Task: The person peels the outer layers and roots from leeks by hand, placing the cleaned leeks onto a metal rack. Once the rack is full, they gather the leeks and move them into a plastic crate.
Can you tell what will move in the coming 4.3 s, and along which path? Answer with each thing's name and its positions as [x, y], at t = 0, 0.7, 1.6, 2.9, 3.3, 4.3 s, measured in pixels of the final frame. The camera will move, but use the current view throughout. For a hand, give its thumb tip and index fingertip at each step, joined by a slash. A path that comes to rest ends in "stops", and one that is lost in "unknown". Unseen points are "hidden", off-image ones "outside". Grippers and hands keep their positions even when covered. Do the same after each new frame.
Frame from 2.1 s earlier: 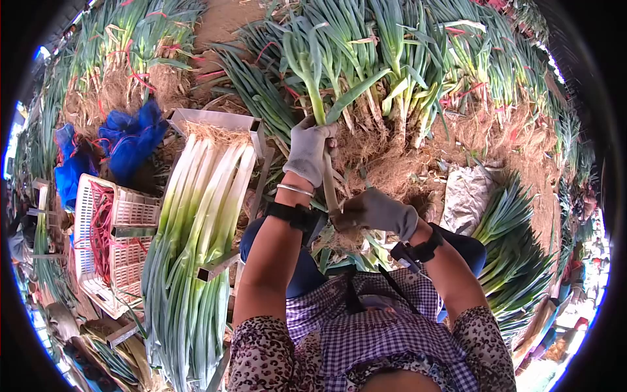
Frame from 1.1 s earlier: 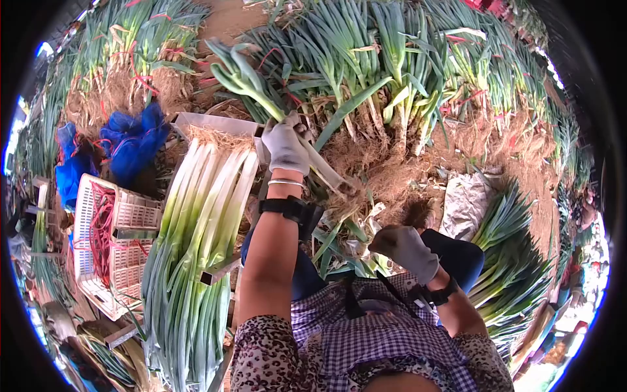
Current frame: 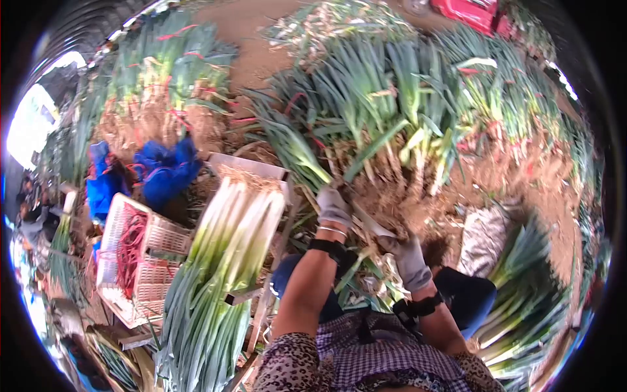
leek with green leaves: [328, 182] [327, 180] [125, 290] hidden hidden hidden
thick leafy leek: [302, 176] [302, 176] [302, 176] [317, 182] [330, 173] [287, 165]
left hand: [337, 179]/[337, 179] [352, 182]/[354, 184] [128, 301]/[126, 285] [239, 233]/[238, 223] [337, 186]/[337, 179] [271, 168]/[294, 161]
right hand: [386, 242]/[392, 216] [424, 261]/[429, 238] [463, 212]/[455, 206] [349, 232]/[356, 228] [361, 228]/[364, 232] [377, 261]/[382, 254]

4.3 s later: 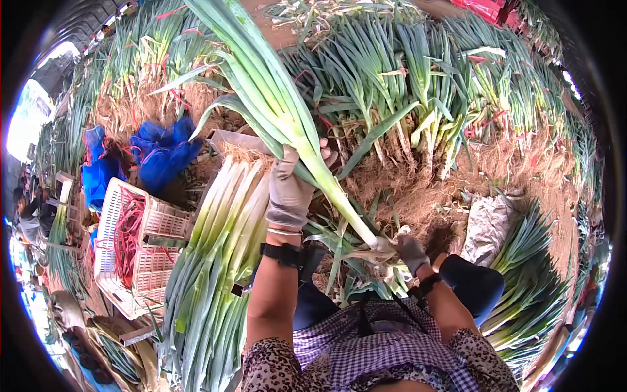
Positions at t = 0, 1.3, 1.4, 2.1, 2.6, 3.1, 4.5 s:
thick leafy leek: [299, 142] [300, 153] [305, 153] [289, 157] [287, 150] [286, 148] [313, 144]
left hand: [287, 144]/[311, 137] [302, 145]/[320, 144] [302, 145]/[322, 143] [289, 145]/[306, 143] [296, 142]/[299, 143] [298, 141]/[296, 139] [325, 137]/[324, 142]
right hand: [388, 246]/[392, 239] [390, 242]/[398, 227] [370, 224]/[379, 205] [392, 229]/[395, 232] [374, 219]/[379, 206] [410, 267]/[411, 261] [369, 233]/[373, 219]

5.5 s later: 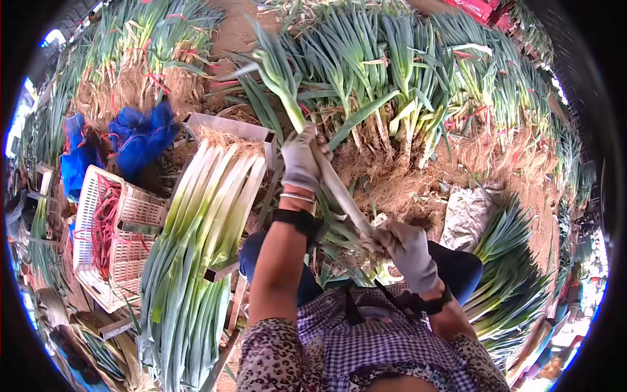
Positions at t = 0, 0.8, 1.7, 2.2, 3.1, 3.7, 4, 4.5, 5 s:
thick leafy leek: [301, 125] [294, 104] [301, 106] [298, 103] [301, 107] [293, 106] [314, 92] [336, 130] [346, 133]
left hand: [310, 124]/[311, 129] [308, 118]/[309, 106] [318, 123]/[312, 114] [325, 127]/[317, 118] [313, 118]/[313, 115] [306, 115]/[305, 110] [336, 127]/[337, 106] [328, 127]/[338, 122] [338, 127]/[343, 117]
right hand: [378, 231]/[387, 239] [360, 190]/[372, 174] [362, 191]/[369, 183] [351, 180]/[361, 174] [389, 213]/[398, 196] [373, 232]/[383, 227] [378, 208]/[382, 193] [358, 175]/[364, 154] [353, 167]/[356, 154]

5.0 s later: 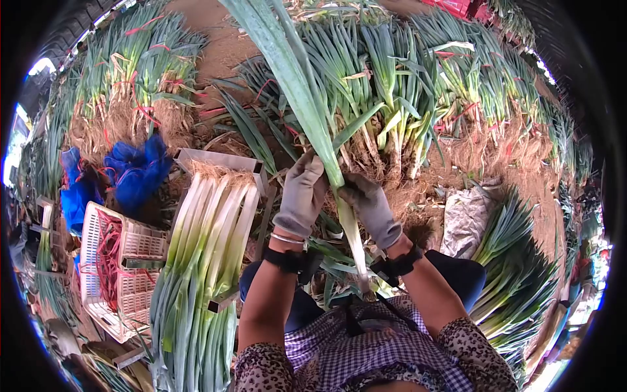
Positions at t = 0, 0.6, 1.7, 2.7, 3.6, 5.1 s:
thick leafy leek: [328, 162] [334, 169] [249, 161] [302, 156] [306, 153] [366, 193]
left hand: [318, 158]/[324, 146] [329, 169]/[335, 161] [242, 147]/[252, 140] [313, 148]/[310, 149] [321, 150]/[318, 151] [480, 232]/[490, 216]
right hand: [339, 193]/[341, 180] [348, 174]/[344, 173] [340, 266]/[344, 251] [396, 277]/[392, 276] [365, 249]/[361, 248] unknown

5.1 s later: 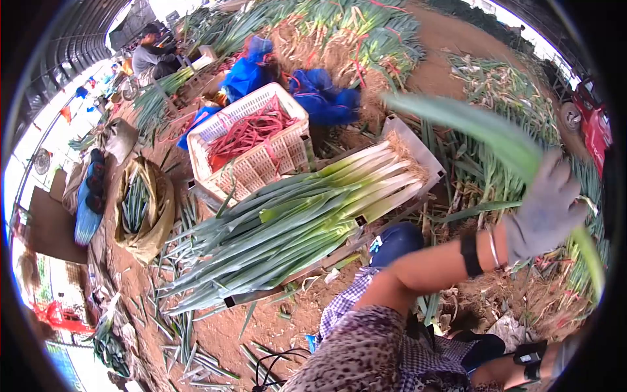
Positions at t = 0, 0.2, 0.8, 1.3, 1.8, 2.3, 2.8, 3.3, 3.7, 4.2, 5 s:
thick leafy leek: [549, 186] [382, 105] [295, 179] [301, 179] [349, 169] hidden hidden hidden hidden hidden hidden
slender leek with splayed leaves: [437, 180] [437, 180] [437, 180] [437, 180] [437, 180] [439, 183] [460, 189] [485, 209] [475, 180] [482, 190] [470, 177]
left hand: [570, 221]/[576, 202] [424, 129]/[435, 101] [305, 185]/[304, 175] [313, 183]/[305, 174] [353, 157]/[344, 156] [467, 175]/[467, 177] [472, 180]/[473, 182] [479, 205]/[480, 207] [476, 189]/[477, 191] [483, 209]/[479, 194] [475, 190]/[468, 182]

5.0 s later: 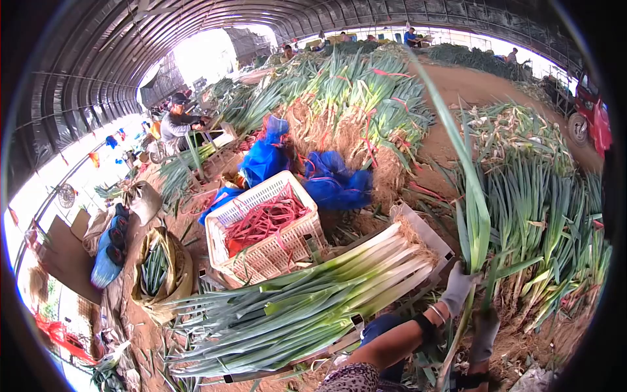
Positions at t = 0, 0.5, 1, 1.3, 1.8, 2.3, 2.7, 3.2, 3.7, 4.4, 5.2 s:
slender leek with splayed leaves: [475, 260] [477, 262] [479, 267] [483, 274] [462, 250] [460, 267] [480, 277] [480, 266] [471, 258] [481, 269] [466, 256]
leek with long drooping leaf: hidden hidden hidden hidden hidden [525, 270] [525, 270] [525, 270] [524, 270] [529, 281] [483, 264]
left hand: [481, 271]/[474, 264] [478, 268]/[479, 266] [493, 268]/[493, 274] [497, 273]/[501, 279] [479, 253]/[484, 254] [473, 259]/[467, 265] [483, 272]/[478, 276] [498, 264]/[497, 263] [493, 259]/[489, 260] [499, 273]/[497, 274] [486, 258]/[484, 254]
right hand: [475, 316]/[478, 312] [481, 340]/[476, 324] [475, 314]/[477, 312] [479, 321]/[478, 323] [464, 353]/[464, 355] [486, 350]/[470, 353] outside [464, 371]/[473, 360] [510, 301]/[517, 297] [491, 353]/[494, 354] [467, 341]/[469, 337]

